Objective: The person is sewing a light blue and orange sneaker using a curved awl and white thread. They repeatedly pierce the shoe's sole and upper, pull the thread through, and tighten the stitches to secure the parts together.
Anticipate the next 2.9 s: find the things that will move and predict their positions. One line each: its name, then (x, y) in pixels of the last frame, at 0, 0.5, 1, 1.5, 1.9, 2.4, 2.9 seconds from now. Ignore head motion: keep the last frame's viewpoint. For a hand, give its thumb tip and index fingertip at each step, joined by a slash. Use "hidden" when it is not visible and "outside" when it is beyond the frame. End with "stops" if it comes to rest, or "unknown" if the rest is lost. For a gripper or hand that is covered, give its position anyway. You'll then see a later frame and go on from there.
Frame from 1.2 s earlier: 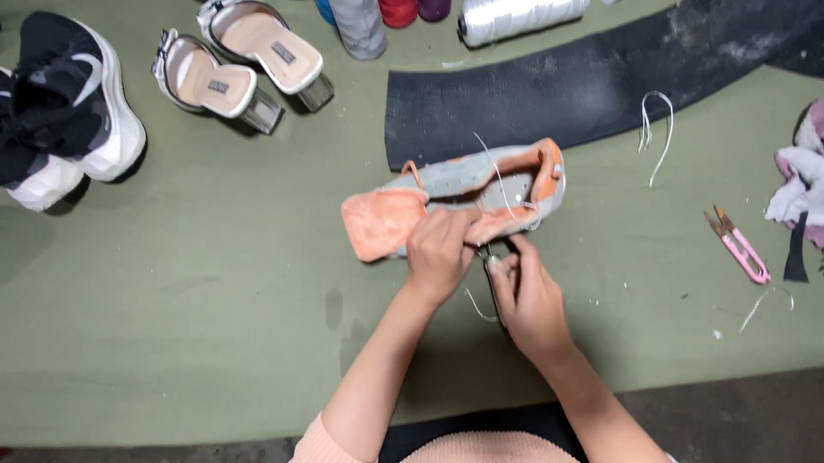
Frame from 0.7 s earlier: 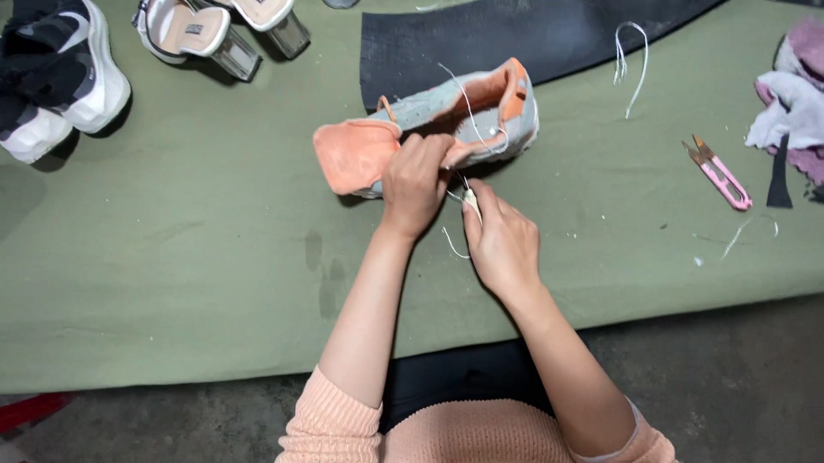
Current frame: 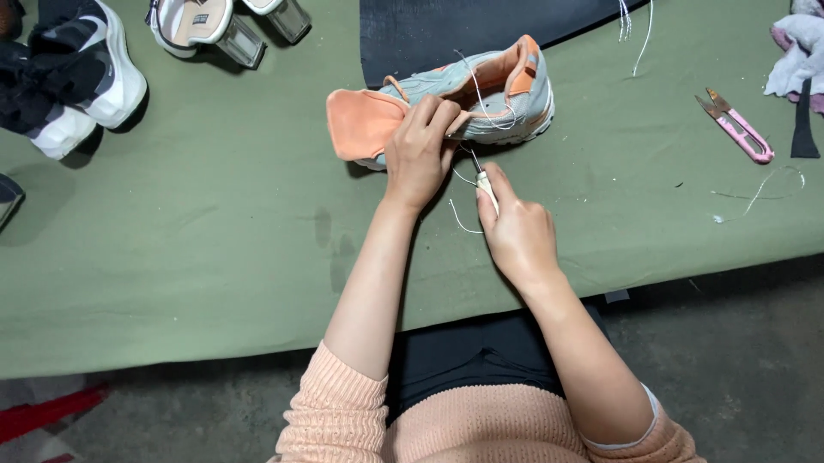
light blue and orange sneaker: (444, 105) (446, 103) (429, 86) (428, 94) stops
wooden-handled awl: (488, 192) (493, 186) (607, 160) (598, 152) stops
white stitching thread: (461, 221) (463, 221) (487, 180) (466, 167) (478, 177) (466, 190) (481, 169)
left hand: (467, 123)/(458, 116) (466, 119)/(461, 107) (465, 126)/(446, 90) (458, 168)/(447, 158) (467, 168)/(458, 168) (450, 182)/(447, 187) (467, 182)/(472, 179)
right hand: (484, 195)/(485, 167) (487, 181)/(483, 168) (593, 168)/(603, 131) (479, 167)/(489, 156) (494, 154)/(496, 156) (487, 158)/(490, 159) (490, 157)/(480, 157)

